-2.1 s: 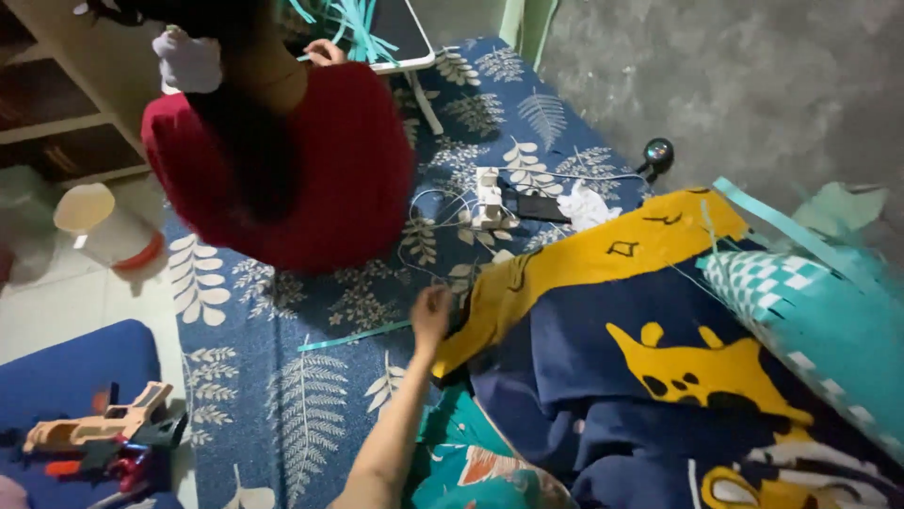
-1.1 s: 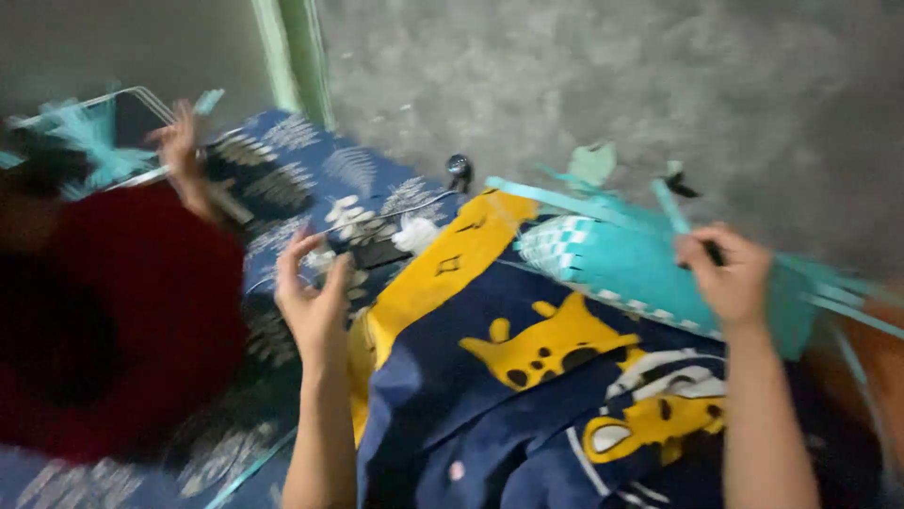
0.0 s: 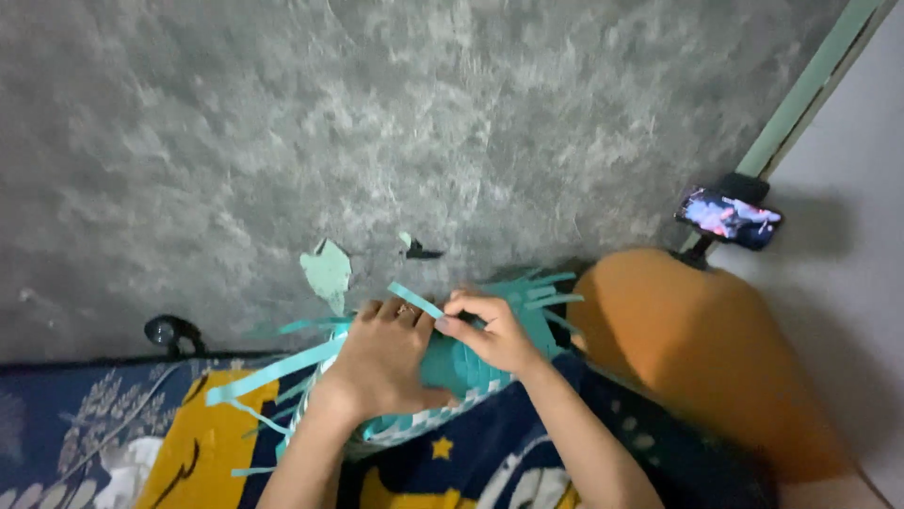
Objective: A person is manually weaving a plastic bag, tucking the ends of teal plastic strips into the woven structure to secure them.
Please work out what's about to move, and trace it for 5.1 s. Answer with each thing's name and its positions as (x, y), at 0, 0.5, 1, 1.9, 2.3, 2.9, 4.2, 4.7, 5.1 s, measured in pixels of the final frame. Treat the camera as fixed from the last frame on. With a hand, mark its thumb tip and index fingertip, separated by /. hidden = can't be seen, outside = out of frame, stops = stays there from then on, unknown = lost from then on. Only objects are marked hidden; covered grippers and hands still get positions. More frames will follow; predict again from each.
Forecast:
teal and white woven plastic bag: (431, 370) (403, 366) (404, 385) (411, 390) (427, 411) (427, 413) (406, 408) (415, 414) (409, 403)
teal plastic strip: (421, 303) (392, 314) (403, 365) (368, 425) (377, 452) (421, 434) (399, 417) (408, 433) (392, 411)
left hand: (455, 402)/(420, 337) (401, 430)/(367, 324) (405, 465)/(387, 345) outside/(315, 376) outside/(358, 407) outside/(356, 398) (379, 497)/(355, 374) outside/(368, 388) (367, 508)/(350, 374)
right hand: (438, 321)/(445, 334) (398, 332)/(404, 351) (406, 370)/(420, 393) (378, 445)/(346, 431) (385, 442)/(386, 447) (440, 418)/(452, 448) (392, 415)/(416, 420) (372, 442)/(402, 442) (390, 424)/(400, 417)

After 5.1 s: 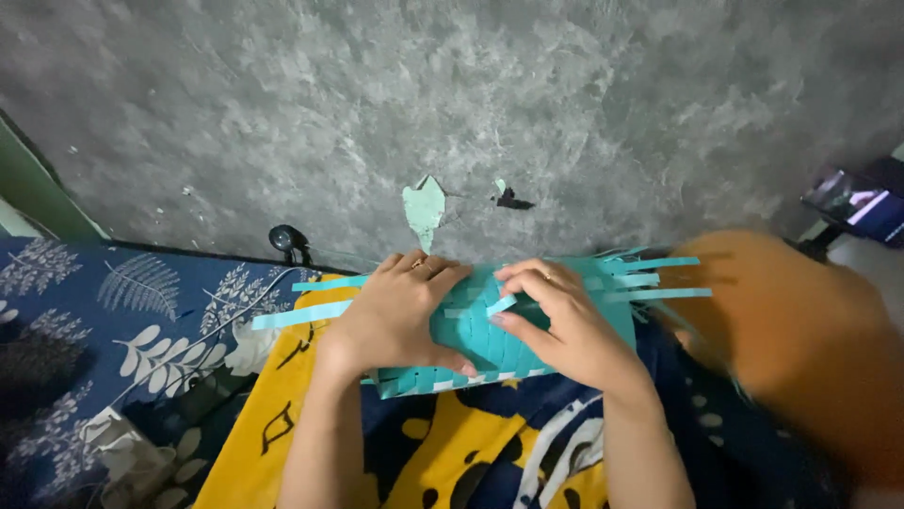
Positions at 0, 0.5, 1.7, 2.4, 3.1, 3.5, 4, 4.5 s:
teal and white woven plastic bag: (494, 325) (499, 330) (503, 329) (506, 333) (510, 333) (513, 330) (514, 338) (519, 342)
teal plastic strip: (501, 305) (502, 315) (511, 320) (512, 321) (514, 318) (513, 311) (514, 319) (521, 325)
left hand: (468, 379)/(466, 274) (473, 388)/(469, 282) (483, 394)/(475, 285) (488, 394)/(481, 289) (484, 390)/(491, 277) (485, 383)/(495, 274) (486, 392)/(492, 279) (489, 398)/(498, 285)
right hand: (498, 315)/(507, 312) (502, 336)/(504, 316) (501, 339)/(495, 304) (498, 340)/(494, 304) (500, 340)/(494, 299) (493, 329)/(489, 292) (493, 334)/(487, 295) (497, 340)/(491, 297)

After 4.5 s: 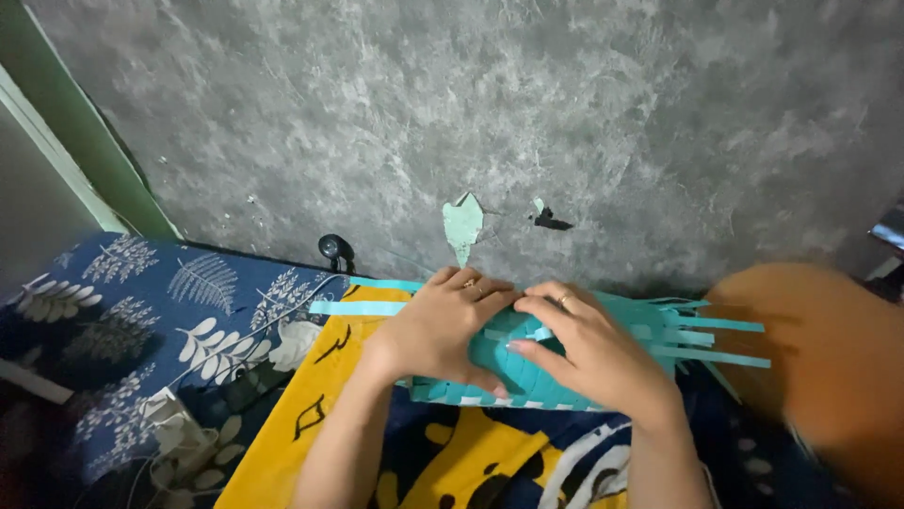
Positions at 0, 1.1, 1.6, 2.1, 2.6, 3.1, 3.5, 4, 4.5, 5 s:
teal and white woven plastic bag: (537, 351) (540, 353) (536, 349) (536, 339) (538, 327) (538, 317) (531, 321) (526, 323) (538, 343) (543, 357)
teal plastic strip: (540, 335) (541, 345) (526, 338) (542, 315) (532, 297) (529, 285) (511, 286) (471, 286) (454, 288) (555, 335)
left hand: (504, 403)/(520, 295) (509, 410)/(523, 300) (505, 403)/(510, 305) (514, 347)/(514, 317) (501, 307)/(492, 296) (503, 284)/(468, 291) (505, 292)/(460, 313) (452, 268)/(437, 306) (410, 222)/(423, 256) (482, 322)/(470, 290)
right hand: (515, 346)/(512, 306) (520, 356)/(515, 313) (522, 338)/(532, 343) (534, 318)/(535, 321) (528, 300)/(524, 302) (523, 281)/(523, 292) (513, 285)/(518, 292) (502, 292)/(501, 282) (503, 318)/(490, 313) (509, 345)/(503, 325)

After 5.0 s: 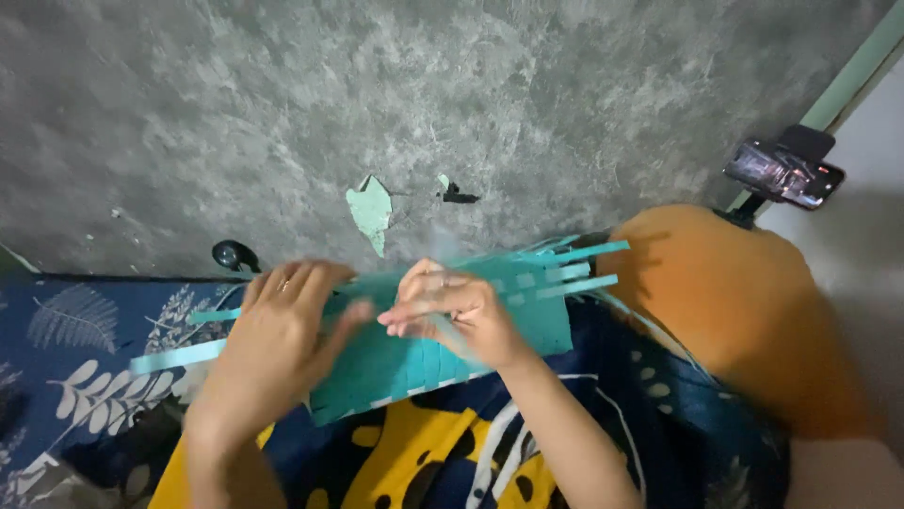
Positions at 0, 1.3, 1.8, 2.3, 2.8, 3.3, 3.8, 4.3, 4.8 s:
teal and white woven plastic bag: (438, 336) (420, 334) (422, 334) (433, 339) (427, 325) (425, 322) (432, 317) (424, 314) (416, 308)
teal plastic strip: (441, 314) (405, 317) (399, 309) (417, 328) (415, 317) (413, 310) (422, 311) (409, 304) (402, 301)
left hand: (369, 315)/(356, 282) (375, 397)/(358, 271) (379, 396)/(356, 271) (386, 404)/(374, 283) (394, 388)/(370, 275) (396, 383)/(368, 271) (397, 377)/(374, 273) (392, 372)/(364, 270) (393, 369)/(360, 270)
right hand: (398, 333)/(385, 314) (412, 313)/(434, 336) (412, 308)/(428, 328) (420, 326)/(451, 335) (428, 309)/(454, 329) (424, 296)/(447, 324) (410, 309)/(434, 332) (414, 302)/(397, 301) (402, 292)/(413, 297)

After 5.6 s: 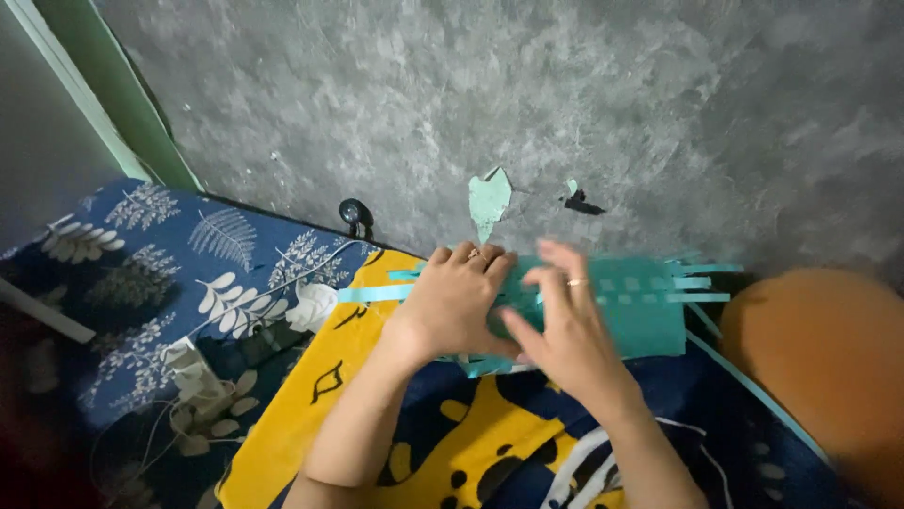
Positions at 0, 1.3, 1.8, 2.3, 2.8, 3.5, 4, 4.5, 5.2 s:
teal and white woven plastic bag: (558, 311) (553, 331) (485, 290) (490, 286) (486, 280) (487, 282) (494, 276) (490, 277) (499, 279)
long teal plastic strip: hidden hidden hidden hidden hidden (623, 323) (626, 307) (609, 313) (870, 398)
left hand: (524, 361)/(509, 258) (503, 396)/(521, 277) (412, 303)/(431, 223) (494, 212)/(443, 138) (520, 232)/(493, 204) (509, 221)/(480, 213) (511, 218)/(483, 211) (515, 231)/(479, 217) (522, 239)/(489, 220)
right hand: (504, 311)/(525, 287) (652, 379)/(623, 358) (606, 340)/(641, 260) (601, 340)/(629, 263) (674, 318)/(673, 294) (609, 310)/(608, 315) (630, 297)/(636, 313) (600, 321)/(632, 346) (781, 360)/(835, 432)

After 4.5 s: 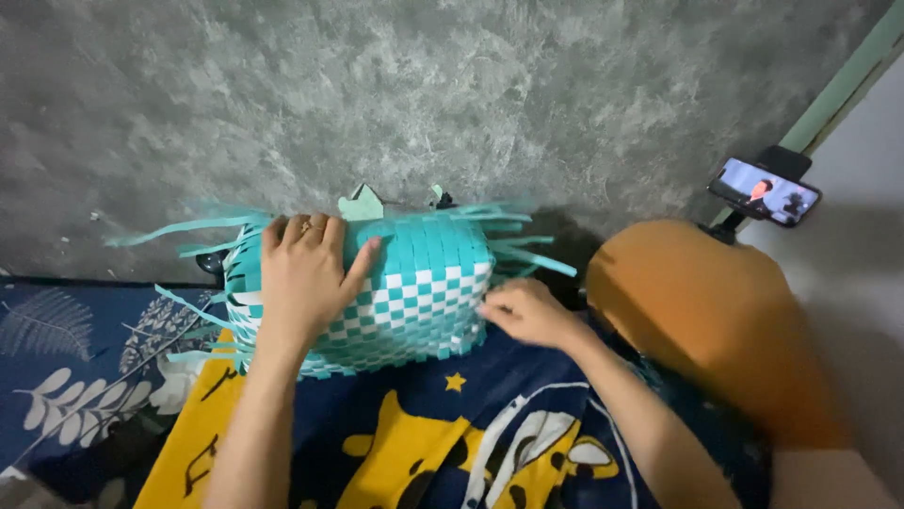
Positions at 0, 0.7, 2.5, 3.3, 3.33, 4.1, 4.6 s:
teal and white woven plastic bag: (362, 294) (368, 294) (368, 305) (375, 329) (375, 333) (373, 344) (377, 329)
long teal plastic strip: (487, 300) (681, 320) (608, 403) (545, 310) (539, 308) (540, 333) (539, 312)
left hand: (375, 243)/(339, 235) (381, 249)/(347, 236) (408, 259)/(352, 248) (443, 349)/(402, 271) (443, 355)/(402, 276) (448, 366)/(399, 283) (456, 354)/(411, 273)
right hand: (482, 310)/(512, 325) (620, 306)/(664, 355) (679, 330)/(663, 323) (528, 310)/(520, 302) (524, 310)/(516, 303) (511, 327)/(509, 337) (498, 316)/(503, 314)

